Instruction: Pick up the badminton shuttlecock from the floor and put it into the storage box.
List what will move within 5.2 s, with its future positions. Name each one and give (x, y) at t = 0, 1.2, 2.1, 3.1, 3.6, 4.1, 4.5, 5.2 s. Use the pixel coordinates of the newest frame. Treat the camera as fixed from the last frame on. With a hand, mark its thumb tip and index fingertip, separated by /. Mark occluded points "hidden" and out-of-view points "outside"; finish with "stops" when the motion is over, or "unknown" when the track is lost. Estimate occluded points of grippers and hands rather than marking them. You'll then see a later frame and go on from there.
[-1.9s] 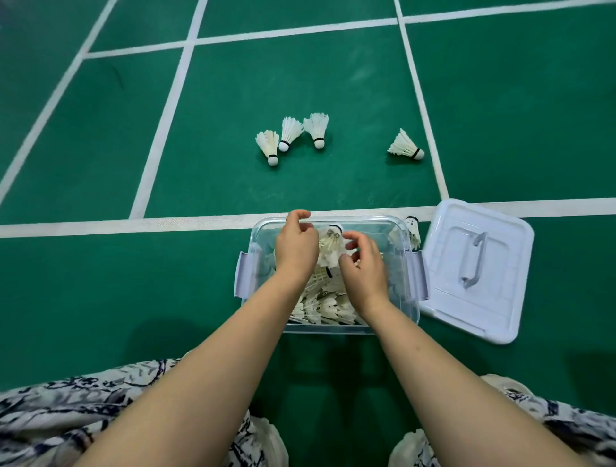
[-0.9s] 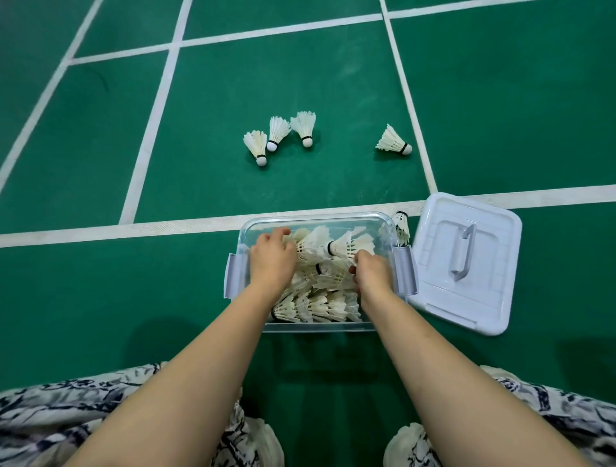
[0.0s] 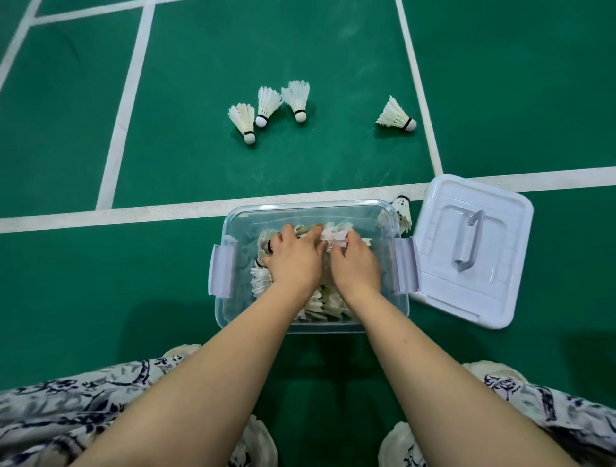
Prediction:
cream feather shuttlecock: (244, 122) (244, 122) (244, 122) (244, 122) (244, 122) (254, 124) (263, 126) (289, 112)
white feather shuttlecock: (267, 106) (267, 106) (267, 106) (267, 106) (267, 106) (267, 106) (300, 113) hidden
white frayed feather shuttlecock: (297, 100) (297, 100) (297, 100) (297, 100) (297, 100) (297, 100) (323, 94) (347, 109)
left hand: (322, 237)/(318, 222) (328, 239)/(309, 201) (301, 174)/(286, 112) outside (250, 94)/(242, 87) (282, 112)/(249, 82) (321, 114)/(299, 76) (326, 125)/(319, 114)
right hand: (339, 239)/(340, 239) (336, 232)/(353, 211) (323, 168)/(333, 144) (345, 11)/(342, 22) (319, 94)/(321, 91) (317, 115)/(324, 106) (322, 126)/(329, 116) (352, 134)/(349, 125)

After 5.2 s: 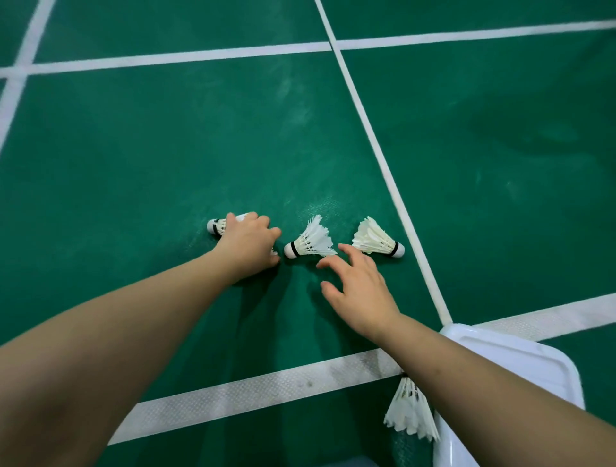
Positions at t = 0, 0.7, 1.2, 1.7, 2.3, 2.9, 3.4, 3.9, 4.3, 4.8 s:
cream feather shuttlecock: (227, 225) (231, 229) (239, 261) (239, 284) (237, 290) stops
white feather shuttlecock: hidden hidden hidden (196, 330) (125, 456) outside hidden outside outside outside
white frayed feather shuttlecock: (311, 242) (301, 239) (300, 241) (310, 240) (292, 304) outside outside outside outside hidden
left hand: (281, 251)/(270, 233) (261, 261)/(242, 270) (270, 285)/(250, 290) (234, 287)/(209, 298) (217, 390)/(157, 394) outside outside outside outside outside
right hand: (322, 281)/(315, 261) (301, 261)/(300, 248) (300, 264)/(296, 249) (306, 264)/(304, 248) (294, 325)/(285, 293) outside outside outside outside outside

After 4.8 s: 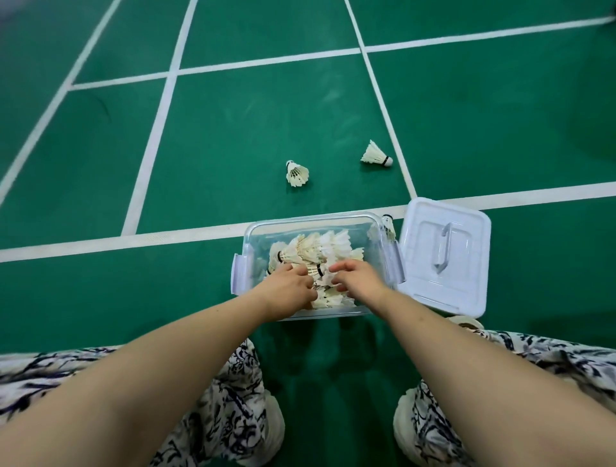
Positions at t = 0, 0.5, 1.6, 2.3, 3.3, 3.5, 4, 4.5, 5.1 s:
cream feather shuttlecock: (296, 173) (296, 173) (315, 152) (360, 146) (303, 144) (297, 180) (272, 214) (273, 208) (288, 211)
cream feather shuttlecock: (376, 155) (376, 155) (376, 155) (379, 155) hidden hidden (307, 273) (324, 292) hidden
left hand: (311, 298)/(308, 292) (329, 240)/(321, 217) (333, 162)/(323, 162) (377, 158)/(370, 157) (323, 170)/(325, 160) (317, 208)/(320, 201) (289, 224)/(291, 244) (288, 214)/(296, 235) (310, 222)/(312, 226)
right hand: (334, 279)/(326, 271) (340, 250)/(330, 243) (367, 178)/(361, 173) (387, 188)/(381, 183) (323, 166)/(299, 127) (315, 206)/(298, 180) (304, 258)/(318, 266) (316, 299)/(322, 306) (315, 265)/(317, 260)

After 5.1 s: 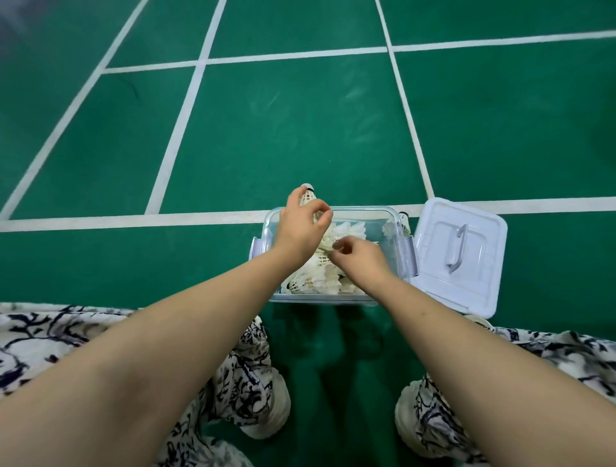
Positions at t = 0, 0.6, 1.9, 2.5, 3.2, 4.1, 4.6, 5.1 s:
cream feather shuttlecock: (308, 197) (346, 222) (342, 272) hidden hidden hidden hidden hidden
white feather shuttlecock: (398, 225) (398, 225) (398, 225) (398, 225) (416, 209) (383, 220) (376, 251) (354, 262)
left hand: (329, 210)/(330, 214) (355, 235)/(343, 199) (389, 214)/(380, 186) (430, 210)/(417, 181) (430, 218)/(419, 203) (383, 188)/(374, 198) (354, 255)/(366, 243) (326, 257)/(349, 249)
right hand: (330, 251)/(332, 247) (342, 238)/(349, 200) (333, 278)/(345, 258) (389, 225)/(395, 216) (417, 222)/(420, 218) (376, 221)/(375, 212) (391, 249)/(387, 260) (364, 267)/(360, 273)

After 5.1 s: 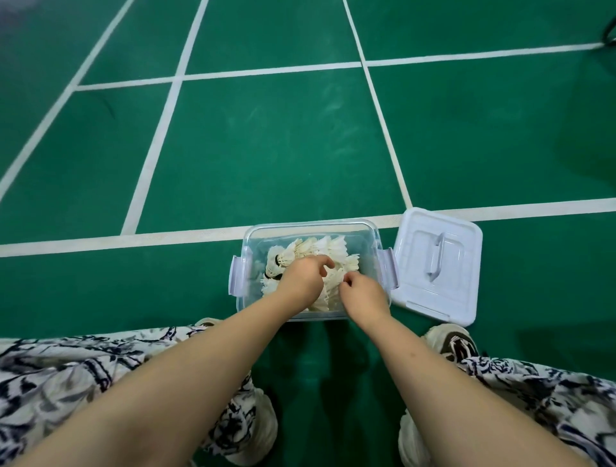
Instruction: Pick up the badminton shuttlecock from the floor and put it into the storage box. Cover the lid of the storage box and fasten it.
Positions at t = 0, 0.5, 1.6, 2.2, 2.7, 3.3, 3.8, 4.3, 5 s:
white plastic lid with handle: (436, 265) (436, 265) (435, 265) (440, 240) (424, 202) (326, 252) (313, 268) stops
left hand: (308, 274)/(331, 264) (319, 278)/(340, 280) (414, 246)/(415, 238) (403, 249)/(406, 240) (368, 223)/(377, 222) (260, 250)/(268, 245) (261, 271)/(264, 264) (263, 278)/(267, 260) (252, 272)/(245, 250)
right hand: (346, 283)/(343, 289) (346, 283)/(354, 285) (438, 253)/(444, 258) (446, 232)/(441, 237) (413, 173)/(421, 191) (299, 228)/(314, 243) (289, 254)/(299, 263) (292, 259)/(309, 269) (323, 258)/(339, 229)

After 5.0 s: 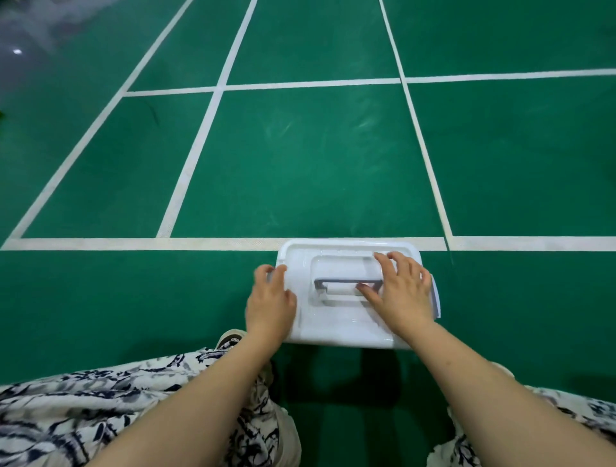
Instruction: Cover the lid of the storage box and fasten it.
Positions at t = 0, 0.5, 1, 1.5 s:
left hand: (286, 289)/(280, 266) (283, 273)/(256, 281) (280, 264)/(269, 277) (279, 264)/(269, 278)
right hand: (360, 281)/(377, 252) (412, 278)/(445, 280) (412, 267)/(424, 275) (413, 266)/(421, 276)

